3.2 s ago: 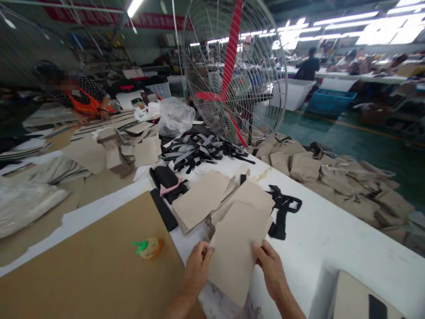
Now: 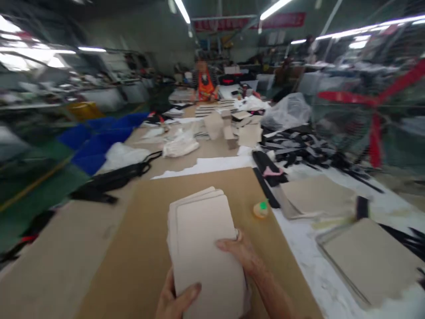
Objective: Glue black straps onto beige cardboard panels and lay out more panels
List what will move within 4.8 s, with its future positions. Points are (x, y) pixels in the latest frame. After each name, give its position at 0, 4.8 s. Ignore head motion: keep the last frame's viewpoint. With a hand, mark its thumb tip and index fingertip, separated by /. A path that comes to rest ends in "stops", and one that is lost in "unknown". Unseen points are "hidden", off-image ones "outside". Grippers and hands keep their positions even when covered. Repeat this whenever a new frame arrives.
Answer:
stack of beige cardboard panels: (206, 255) (150, 264)
right hand: (218, 248)/(215, 235) (248, 231)/(254, 229)

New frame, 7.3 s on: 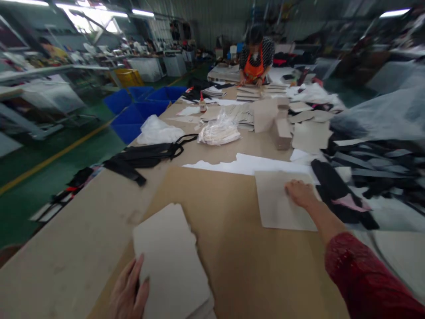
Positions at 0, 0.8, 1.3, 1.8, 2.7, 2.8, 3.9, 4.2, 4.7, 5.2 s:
stack of beige cardboard panels: (173, 264) (176, 297) (175, 278) (173, 261) (173, 289) (171, 289) (175, 268) (176, 265) (177, 280) (173, 299)
beige cardboard panel: hidden (163, 279) (305, 254) (305, 239) (305, 243) stops
beige cardboard panel: hidden hidden hidden hidden (156, 275) (152, 278) (318, 306) (316, 289) (319, 289) (319, 289)
beige cardboard panel: hidden hidden hidden hidden hidden hidden hidden hidden (177, 264) (166, 270)
right hand: (291, 190)/(287, 190) (192, 255)/(189, 259) (302, 227)/(294, 229) (303, 217)/(299, 217) (188, 245)/(190, 233) (187, 247)/(188, 235) (318, 271)/(320, 278) (312, 257)/(317, 259) (245, 265)/(244, 246) (189, 257)/(187, 254)

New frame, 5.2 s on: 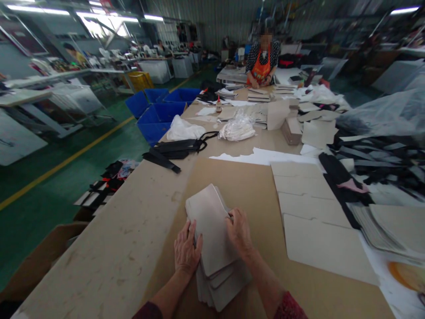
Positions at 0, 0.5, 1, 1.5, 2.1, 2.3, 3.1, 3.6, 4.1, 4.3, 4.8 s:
stack of beige cardboard panels: (218, 248) (213, 232) (215, 232) (215, 236) (216, 247) (212, 228) (213, 231) (216, 235) (212, 235) (213, 245) (213, 264)
beige cardboard panel: (212, 227) (289, 273) (337, 279) (339, 274) stops
beige cardboard panel: hidden (209, 224) (209, 224) (213, 225) (215, 226) (268, 275) outside outside stops
beige cardboard panel: hidden hidden hidden hidden hidden (210, 220) (210, 220) (213, 226) (209, 217) (208, 223) (223, 225)
right hand: (229, 218)/(226, 217) (303, 253)/(298, 256) (337, 257)/(334, 259) (243, 230)/(242, 219) (239, 226)/(237, 230) (293, 269)/(289, 273) (354, 308)/(347, 300) (233, 223)/(236, 212) (227, 215)/(227, 211) (224, 219)/(223, 219) (257, 241)/(251, 243)

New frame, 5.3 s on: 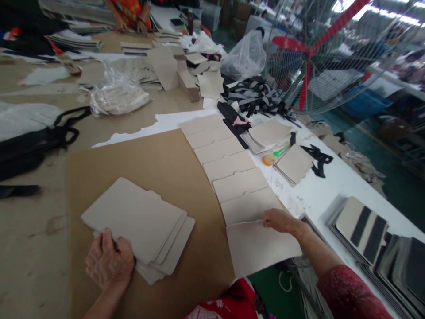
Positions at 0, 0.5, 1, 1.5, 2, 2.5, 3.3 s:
left hand: (123, 238)/(109, 229) (124, 237)/(110, 228) (124, 238)/(109, 227) (123, 239)/(109, 227) (124, 238)/(109, 229) (121, 239)/(107, 231) (116, 242)/(105, 233)
right hand: (267, 225)/(268, 230) (267, 221)/(263, 219) (293, 225)/(297, 224) (297, 232)/(301, 230) (297, 227)/(302, 224) (272, 219)/(275, 211) (215, 222)/(212, 215)

